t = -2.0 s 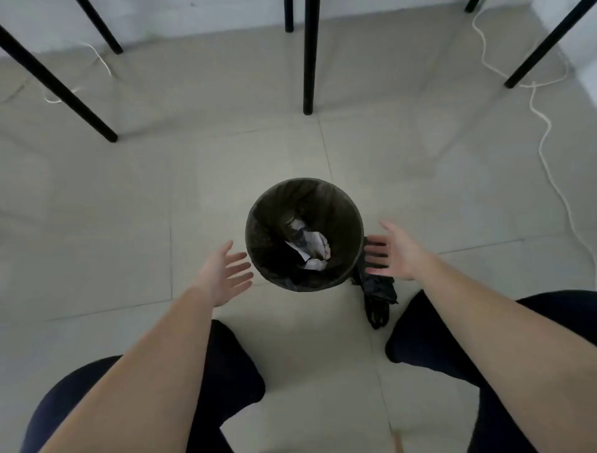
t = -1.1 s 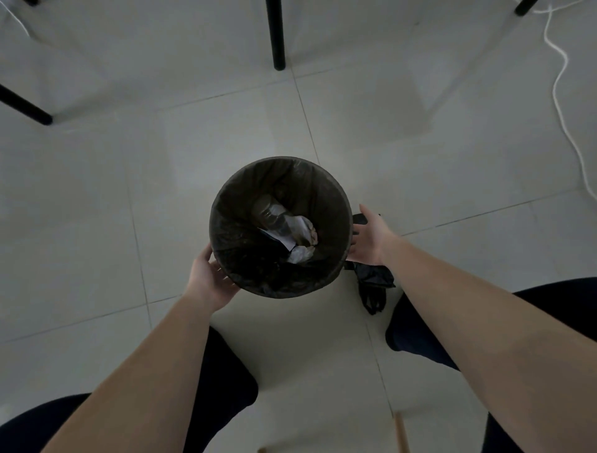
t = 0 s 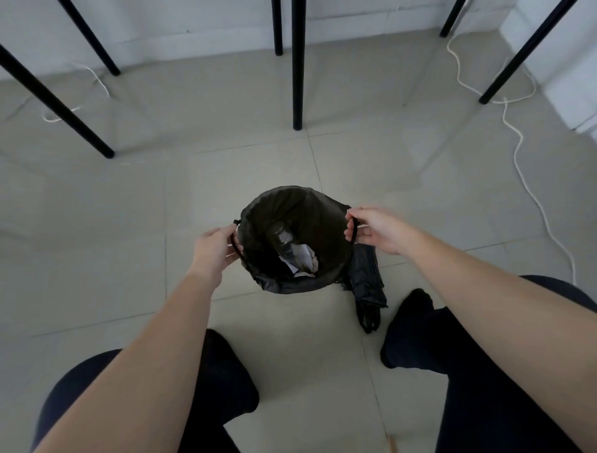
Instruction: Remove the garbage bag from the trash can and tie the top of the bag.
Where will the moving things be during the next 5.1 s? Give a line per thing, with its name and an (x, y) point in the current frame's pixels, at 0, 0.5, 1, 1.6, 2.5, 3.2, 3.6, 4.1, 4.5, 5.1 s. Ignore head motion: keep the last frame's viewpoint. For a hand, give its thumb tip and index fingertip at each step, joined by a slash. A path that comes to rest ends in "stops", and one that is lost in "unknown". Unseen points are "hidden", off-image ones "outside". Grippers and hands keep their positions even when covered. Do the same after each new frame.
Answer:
black garbage bag filled with trash: (294, 239) (293, 241) (295, 253) (290, 230) (300, 246) (304, 243) (300, 242) (291, 244) (293, 248) (289, 239)
left hand: (237, 231)/(237, 238) (245, 222)/(244, 225) (236, 210)/(235, 217) (253, 163)/(255, 181) (261, 190)/(274, 155) (292, 196)/(289, 202) (292, 191)/(295, 203) (272, 163)/(262, 189) (280, 177)/(292, 186) (267, 169)/(272, 178)
right hand: (350, 214)/(347, 220) (348, 208)/(345, 213) (358, 198)/(354, 205) (326, 179)/(329, 189) (339, 182)/(326, 164) (298, 182)/(302, 202) (318, 162)/(299, 170) (311, 185)/(303, 184) (317, 174)/(309, 159) (311, 167)/(301, 165)

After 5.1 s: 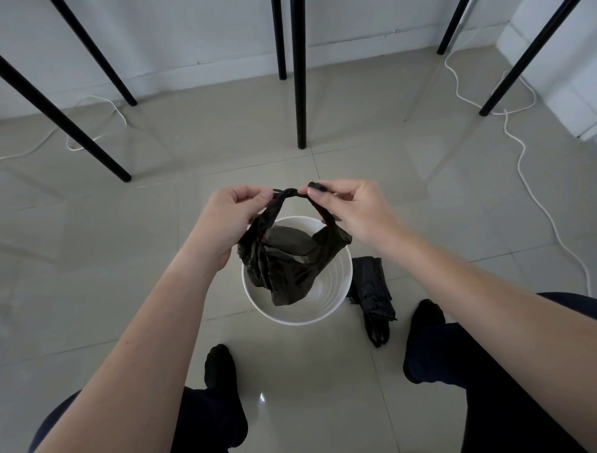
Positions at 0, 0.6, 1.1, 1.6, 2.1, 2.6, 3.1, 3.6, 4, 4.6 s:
black garbage bag filled with trash: (292, 257) (279, 229) (299, 254) (295, 254) (292, 264) (293, 257) (288, 245) (289, 244) (295, 254) (380, 212)
left hand: (271, 193)/(276, 201) (221, 187)/(228, 189) (229, 177)/(227, 184) (279, 223)/(273, 228) (267, 236)/(272, 234) (274, 229)/(274, 234) (256, 220)/(259, 225) (272, 212)/(275, 217) (273, 218)/(274, 218) (245, 288)/(244, 287)
right hand: (310, 190)/(301, 189) (345, 169)/(341, 180) (332, 165)/(333, 182) (318, 185)/(320, 206) (312, 223)/(311, 224) (311, 222)/(320, 225) (324, 215)/(343, 220) (304, 226)/(313, 210) (299, 230)/(301, 223) (406, 191)/(413, 190)

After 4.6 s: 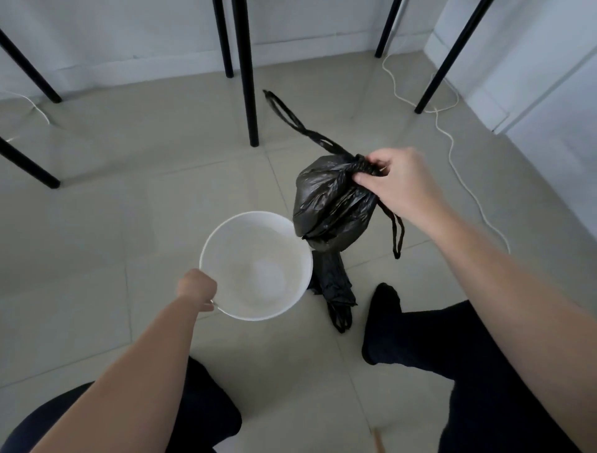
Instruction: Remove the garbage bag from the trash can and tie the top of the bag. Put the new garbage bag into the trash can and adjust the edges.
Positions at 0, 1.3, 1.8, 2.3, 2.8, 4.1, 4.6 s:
black garbage bag filled with trash: (335, 201) (344, 230) (346, 221) stops
new empty black garbage bag: (332, 281) (332, 281) (332, 281) (324, 275) (320, 276) (248, 196) (230, 193)
left hand: (204, 289)/(203, 288) (210, 288)/(217, 280) (197, 293)/(199, 286) (197, 295)/(197, 287) (199, 292)/(200, 284) (238, 202)/(214, 178) (210, 193)/(214, 199)
right hand: (356, 175)/(362, 175) (353, 237)/(360, 227) (316, 275)/(325, 256) (313, 283)/(317, 259) (329, 272)/(320, 262) (271, 209)/(253, 187) (291, 227)/(271, 211)

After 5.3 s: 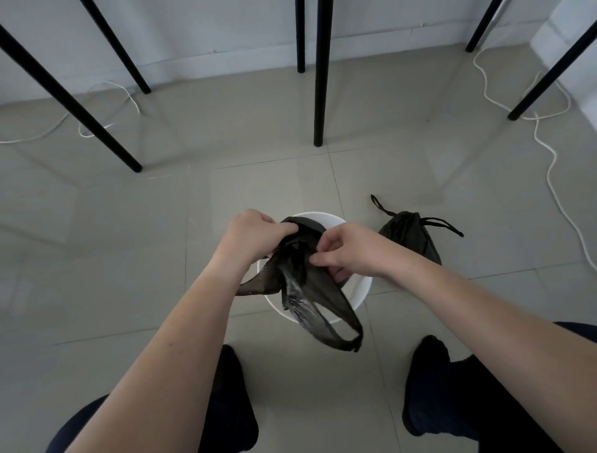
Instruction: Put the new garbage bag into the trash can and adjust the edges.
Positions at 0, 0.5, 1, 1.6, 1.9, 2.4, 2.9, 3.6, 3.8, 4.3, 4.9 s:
new empty black garbage bag: (300, 266) (323, 246) (316, 253) (315, 238) (320, 250) (318, 253) (326, 247) (326, 260) (326, 256) (311, 243) (313, 244)
left hand: (294, 227)/(276, 245) (285, 220)/(276, 230) (285, 238)/(272, 230) (235, 228)/(244, 217) (289, 242)/(275, 214) (291, 237)/(290, 236) (255, 241)/(298, 237) (262, 242)/(294, 228) (265, 244)/(292, 226) (268, 234)/(282, 217) (258, 246)/(261, 236)
right hand: (310, 261)/(319, 261) (357, 225)/(350, 217) (373, 224)/(342, 227) (376, 236)/(355, 210) (352, 228)/(331, 207) (356, 218)/(333, 230) (375, 244)/(363, 223) (382, 226)/(356, 234) (381, 222)/(355, 229) (369, 215)/(341, 215) (384, 229)/(353, 225)

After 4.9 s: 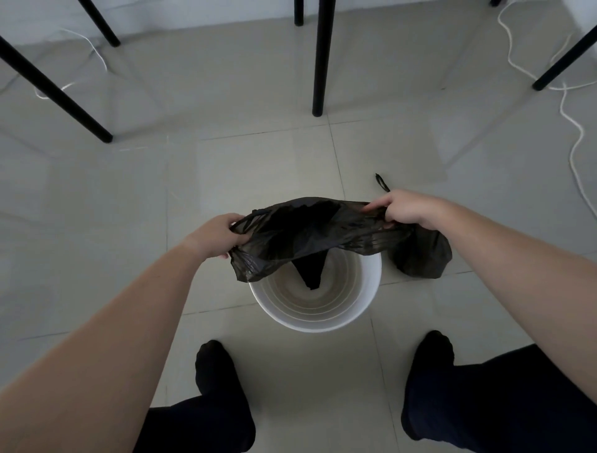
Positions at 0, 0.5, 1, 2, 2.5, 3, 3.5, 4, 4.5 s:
new empty black garbage bag: (312, 234) (314, 235) (311, 249) (315, 280) (309, 241) (310, 231) (308, 236) (315, 236) (320, 241)
left hand: (248, 237)/(251, 224) (283, 252)/(280, 223) (258, 292)/(269, 293) (265, 294)/(276, 283) (268, 245)/(274, 216) (276, 217)/(269, 197) (257, 202)/(259, 204) (265, 201)/(267, 202) (262, 193)/(266, 200)
right hand: (397, 220)/(360, 213) (361, 212)/(360, 200) (376, 271)/(357, 277) (373, 295)/(359, 280) (351, 238)/(343, 201) (348, 206)/(354, 181) (342, 193)/(341, 195) (347, 180)/(349, 184) (351, 182)/(354, 188)

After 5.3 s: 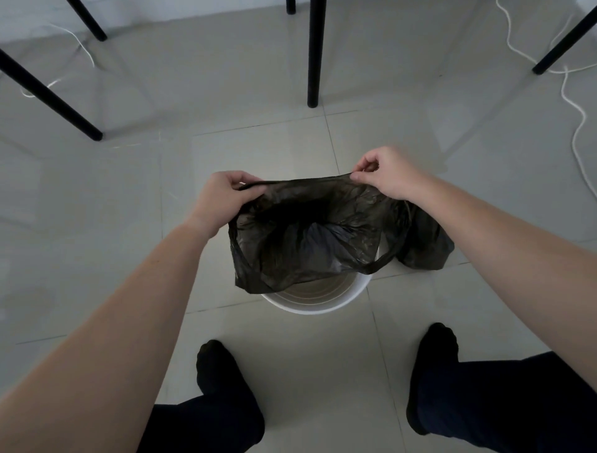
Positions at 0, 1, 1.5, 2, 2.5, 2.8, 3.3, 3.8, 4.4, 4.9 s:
new empty black garbage bag: (313, 233) (310, 221) (308, 227) (306, 245) (317, 257) (321, 262) stops
left hand: (263, 189)/(262, 186) (251, 214)/(249, 218) (265, 278)/(268, 261) (252, 315)/(260, 305) (245, 352)/(273, 310) (248, 353)/(269, 311) (247, 338)/(260, 305) (275, 331)/(267, 328) (276, 328)/(281, 342) (305, 333)/(298, 310)
right hand: (351, 177)/(353, 176) (368, 199)/(371, 201) (354, 261)/(347, 241) (385, 287)/(376, 283) (412, 316)/(383, 292) (417, 319)/(381, 297) (417, 314)/(389, 291) (360, 320)/(357, 309) (357, 321)/(361, 321) (355, 328)/(350, 309)

